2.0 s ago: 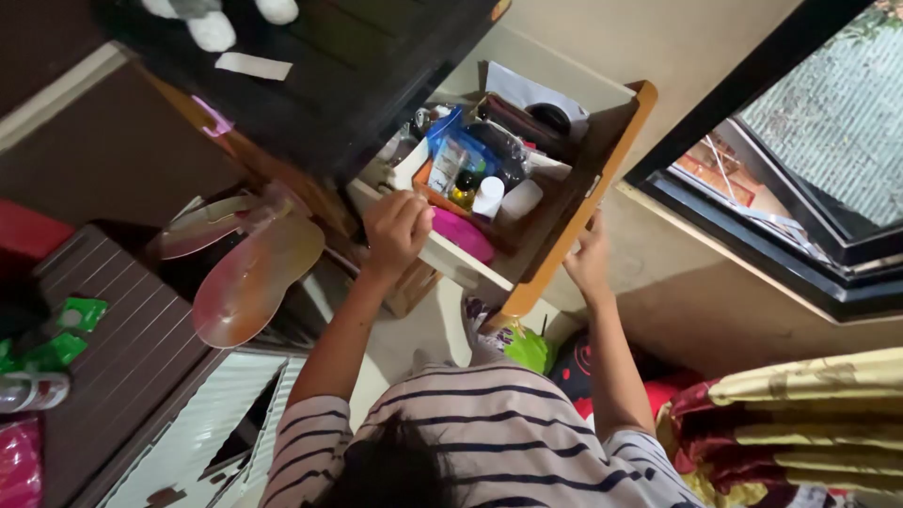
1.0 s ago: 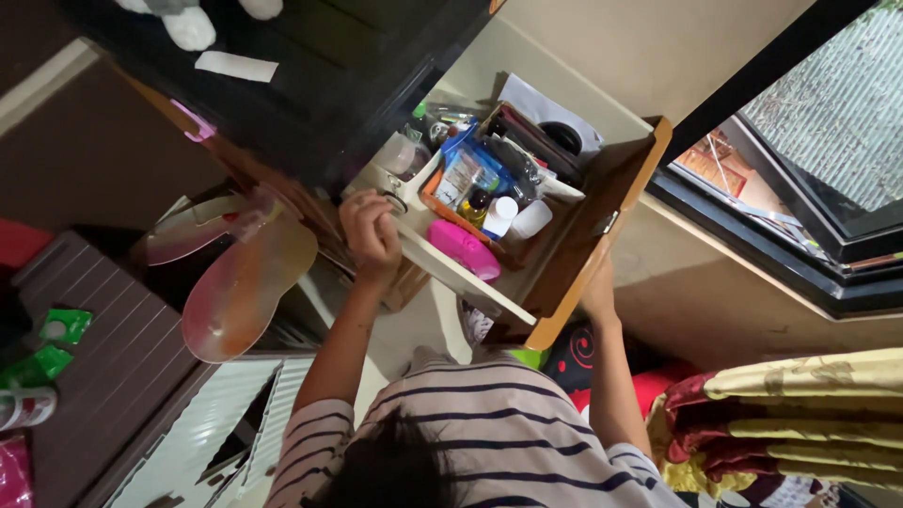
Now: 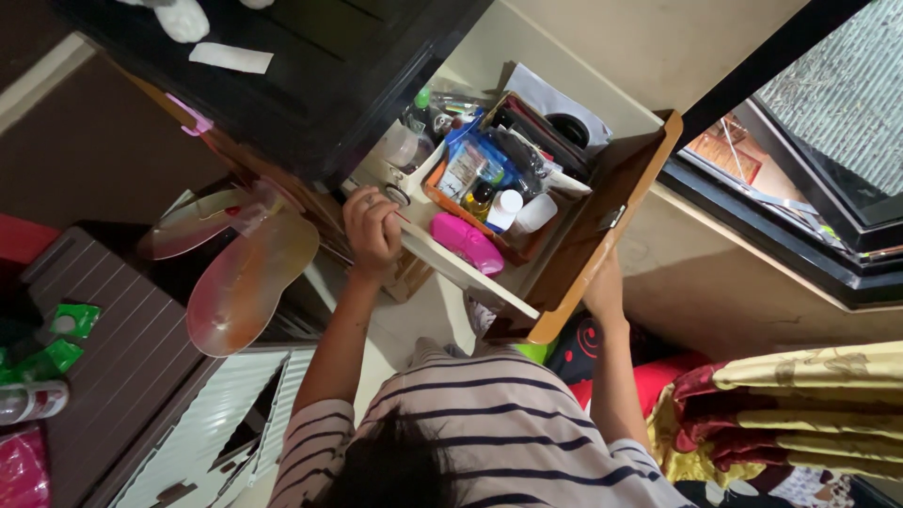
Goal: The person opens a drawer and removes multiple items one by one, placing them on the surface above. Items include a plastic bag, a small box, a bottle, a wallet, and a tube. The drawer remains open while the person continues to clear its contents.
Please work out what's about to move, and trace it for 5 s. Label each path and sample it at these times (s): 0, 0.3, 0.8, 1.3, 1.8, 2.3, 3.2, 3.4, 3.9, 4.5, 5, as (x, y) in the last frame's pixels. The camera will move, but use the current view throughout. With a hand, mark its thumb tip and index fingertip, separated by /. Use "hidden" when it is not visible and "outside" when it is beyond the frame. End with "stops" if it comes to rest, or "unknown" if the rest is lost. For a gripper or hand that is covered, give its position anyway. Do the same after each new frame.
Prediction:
clear plastic bag of cosmetics: (457, 104) (457, 104) (457, 104) (457, 104) (457, 104) (457, 104) (457, 104) (445, 104) (437, 93) (490, 64) (520, 93)
left hand: (392, 215)/(397, 203) (396, 223)/(398, 207) (398, 228)/(402, 207) (391, 232)/(396, 209) (395, 238)/(398, 214) (400, 240)/(396, 222) (393, 241)/(391, 223) (388, 242)/(385, 227) (381, 240)/(382, 225) (383, 214)/(379, 217) (484, 151)/(443, 95)
right hand: (574, 255)/(583, 229) (591, 278)/(590, 257) (602, 186)/(613, 160) (497, 178)/(499, 129) (506, 206)/(487, 154) (515, 189)/(499, 148) (452, 107)/(460, 94) (448, 118)/(456, 101) (445, 114)/(446, 79) (519, 93)/(505, 58) (518, 155)/(525, 92)

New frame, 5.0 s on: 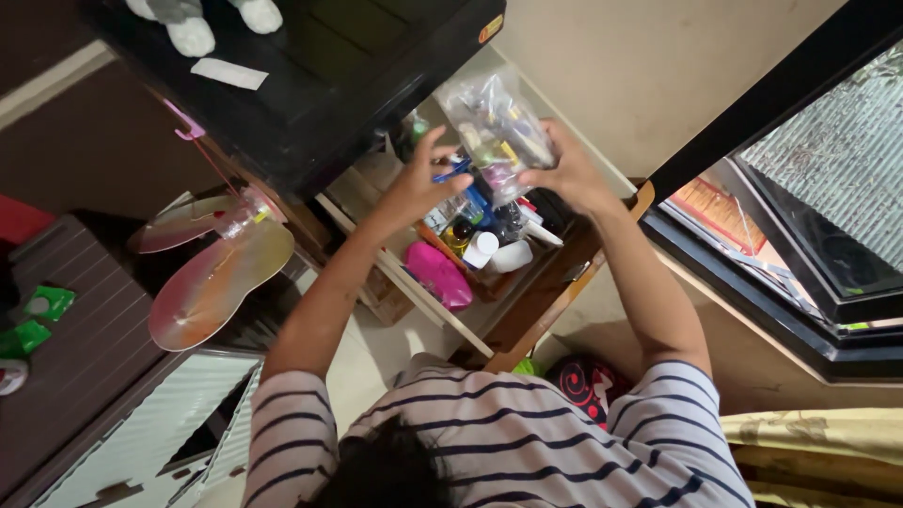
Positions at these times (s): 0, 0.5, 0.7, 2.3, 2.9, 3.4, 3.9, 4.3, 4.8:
clear plastic bag of cosmetics: (495, 130) (483, 146) (485, 150) hidden hidden outside stops
left hand: (471, 180)/(441, 127) (495, 175)/(469, 141) (490, 181)/(470, 138) (405, 187)/(403, 157) (401, 186)/(400, 158) (404, 187)/(408, 164) stops
right hand: (502, 187)/(514, 132) (509, 179)/(507, 152) (508, 180)/(504, 157) unknown

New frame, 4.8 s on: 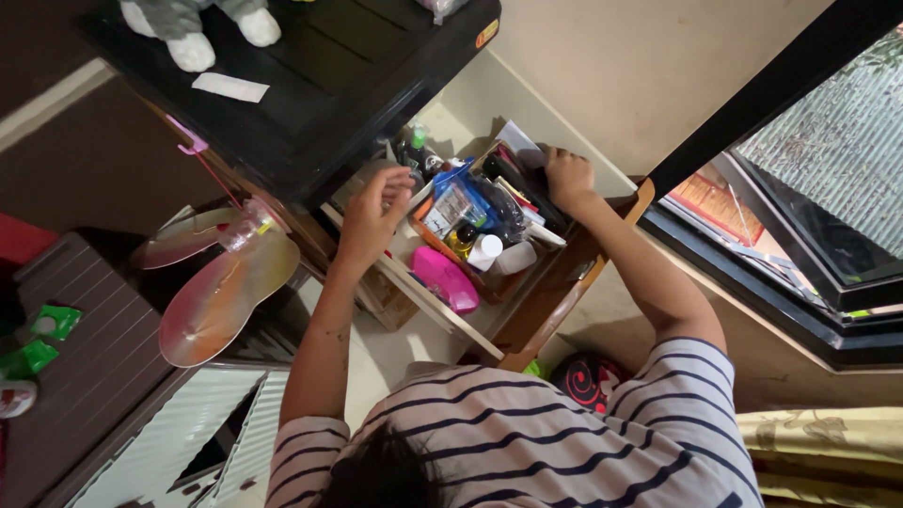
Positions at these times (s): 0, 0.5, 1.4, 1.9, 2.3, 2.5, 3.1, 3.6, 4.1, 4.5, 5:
stack of white and green papers: (536, 157) (535, 153) (529, 151) (527, 150) (527, 150) (536, 148) (543, 103) (406, 6) (348, 27) (372, 28) (366, 34)
right hand: (554, 165)/(553, 157) (553, 170)/(546, 147) (532, 152)/(532, 144) (540, 154)/(538, 151) (548, 154)/(543, 150) (552, 148)/(539, 131) (572, 107)/(581, 94) outside (295, 21)/(298, 30) (327, 32)/(326, 42) (316, 77)/(328, 45)

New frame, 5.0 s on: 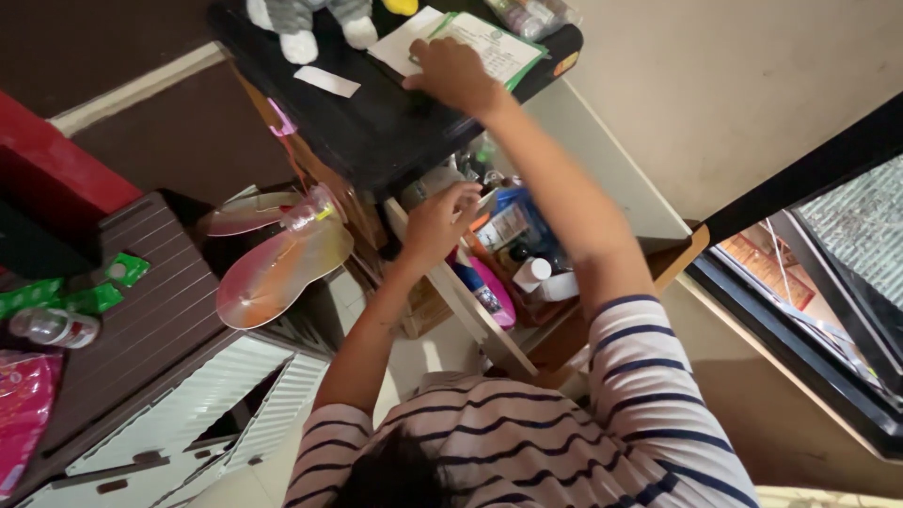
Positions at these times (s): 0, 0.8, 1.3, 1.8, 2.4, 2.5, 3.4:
stack of white and green papers: (463, 51) (484, 60) stops
right hand: (404, 84)/(420, 57) (594, 181)/(591, 177) (542, 197)/(539, 166) (531, 196)/(539, 190) (498, 225)/(518, 207) (502, 231)/(518, 208) (500, 237)/(508, 217)

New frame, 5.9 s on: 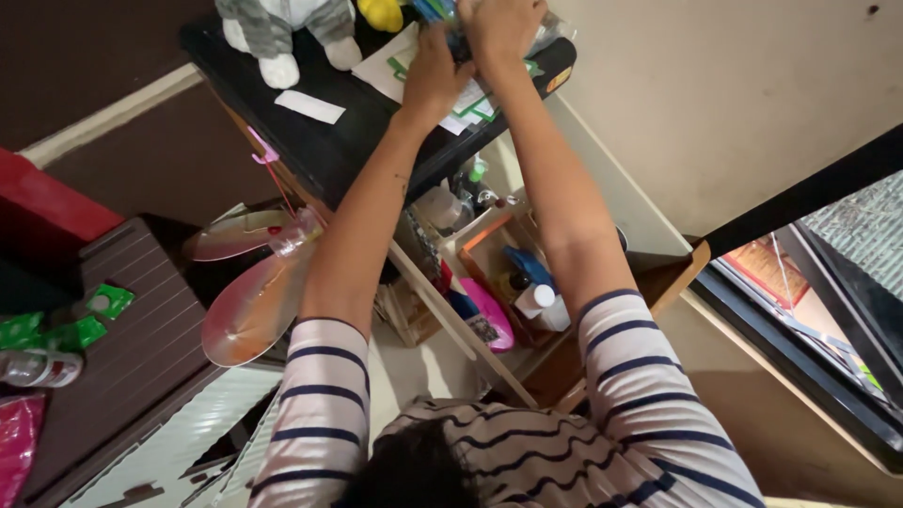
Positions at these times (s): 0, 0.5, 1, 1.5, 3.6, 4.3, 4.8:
bunch of blue and black plastic pouches: (453, 20) (469, 41) hidden hidden (461, 48) stops
left hand: (473, 61)/(452, 24) (458, 48)/(438, 7) (505, 64)/(489, 74) (524, 239)/(532, 224) (493, 239)/(493, 205) (490, 240)/(493, 213) (490, 240)/(488, 216)

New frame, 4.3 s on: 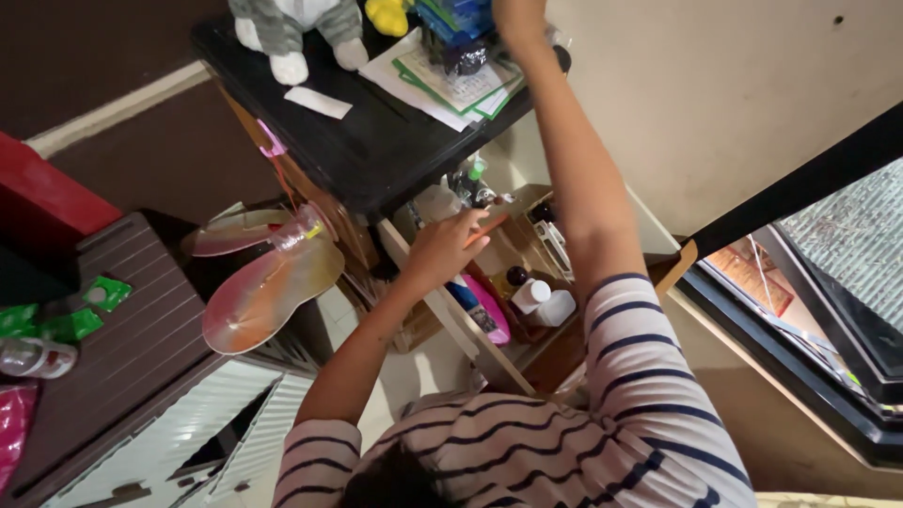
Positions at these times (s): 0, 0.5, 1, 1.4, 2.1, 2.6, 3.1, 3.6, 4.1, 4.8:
yellow bottle with black cap: (511, 282) (511, 282) (511, 282) (506, 279) (526, 240) (536, 186) (458, 73) (382, 30) (373, 23) (381, 21)
left hand: (485, 240)/(488, 214) (485, 240)/(484, 218) (484, 238)/(485, 214) (482, 238)/(485, 215) (482, 237)/(478, 216) (478, 235)/(476, 218) (476, 233)/(476, 216) (480, 235)/(479, 215) (477, 242)/(472, 235) (490, 244)/(491, 231)

